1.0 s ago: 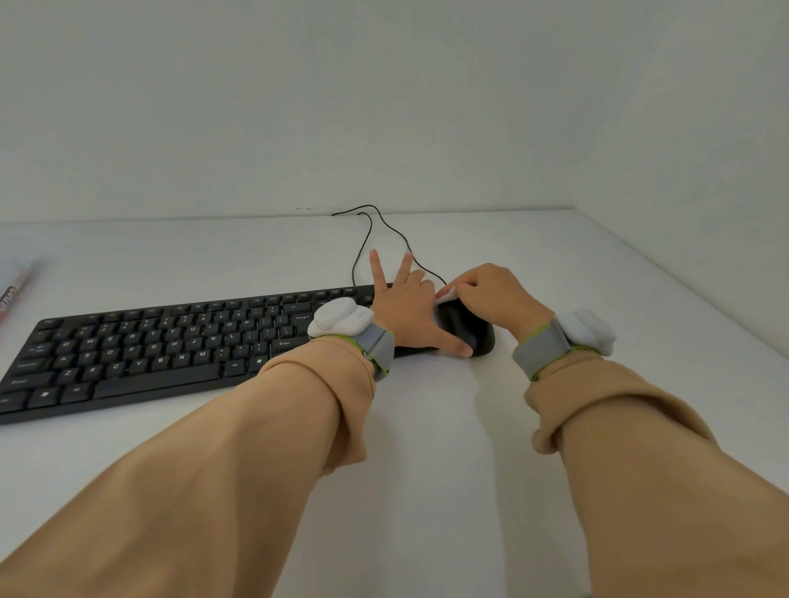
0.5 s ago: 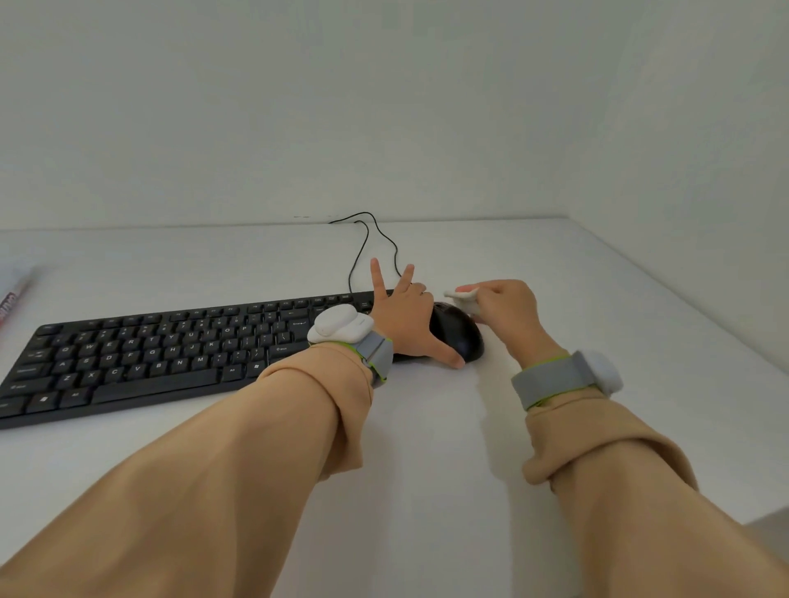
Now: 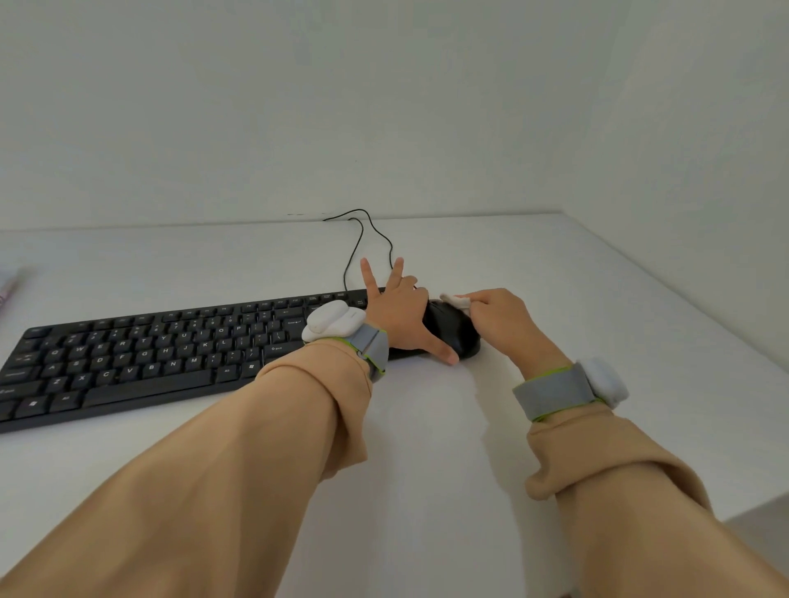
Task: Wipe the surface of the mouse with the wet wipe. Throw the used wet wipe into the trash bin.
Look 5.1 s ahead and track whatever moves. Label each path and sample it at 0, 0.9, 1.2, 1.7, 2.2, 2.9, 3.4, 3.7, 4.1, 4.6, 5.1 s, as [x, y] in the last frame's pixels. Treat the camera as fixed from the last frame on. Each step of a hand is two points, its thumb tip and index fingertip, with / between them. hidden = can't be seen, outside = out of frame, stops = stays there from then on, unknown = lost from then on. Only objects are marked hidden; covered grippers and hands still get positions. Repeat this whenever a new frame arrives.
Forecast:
white wet wipe: [456, 302] [463, 301] [453, 317] [465, 360] [455, 342] [441, 317] [462, 341] [472, 357] [477, 346] [521, 348] [533, 358]
left hand: [456, 357]/[420, 299] [454, 354]/[419, 297] [454, 356]/[419, 299] [453, 354]/[420, 298] [450, 358]/[426, 300] [451, 355]/[427, 296] [462, 365]/[429, 291] [470, 357]/[437, 291] [467, 298]/[444, 303] [515, 340]/[487, 348] [510, 342]/[497, 319]
right hand: [477, 307]/[450, 299] [479, 305]/[457, 299] [467, 321]/[450, 313] [480, 360]/[458, 363] [448, 303]/[420, 302] [459, 348]/[427, 327] [476, 363]/[447, 350] [493, 361]/[462, 341] [501, 358]/[473, 324] [528, 356]/[511, 331] [561, 360]/[551, 354]

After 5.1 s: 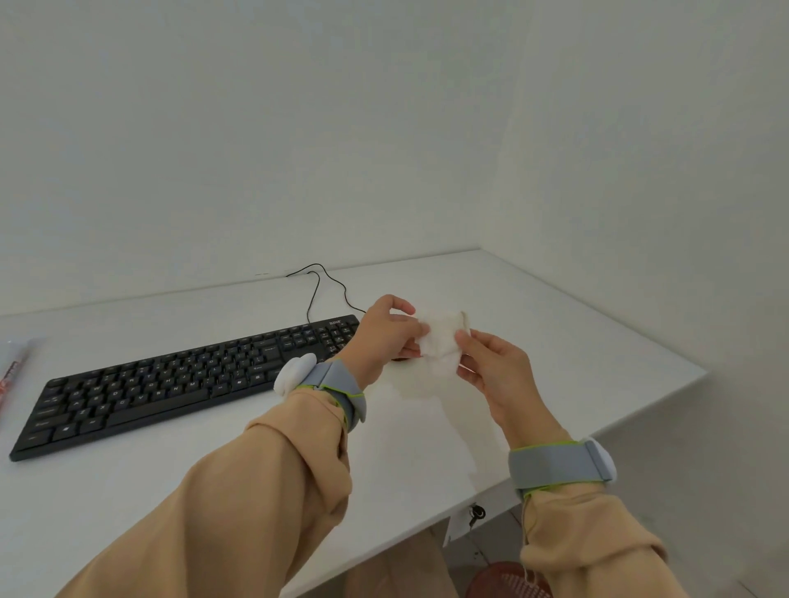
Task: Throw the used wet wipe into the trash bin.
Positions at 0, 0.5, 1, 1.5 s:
white wet wipe: [443, 337] [511, 346] [629, 413] [631, 534]
left hand: [425, 328]/[415, 315] [499, 345]/[492, 346] [604, 408]/[604, 401] [602, 538]/[606, 521]
right hand: [458, 333]/[456, 334] [529, 340]/[526, 337] [649, 410]/[648, 402] [650, 540]/[648, 532]

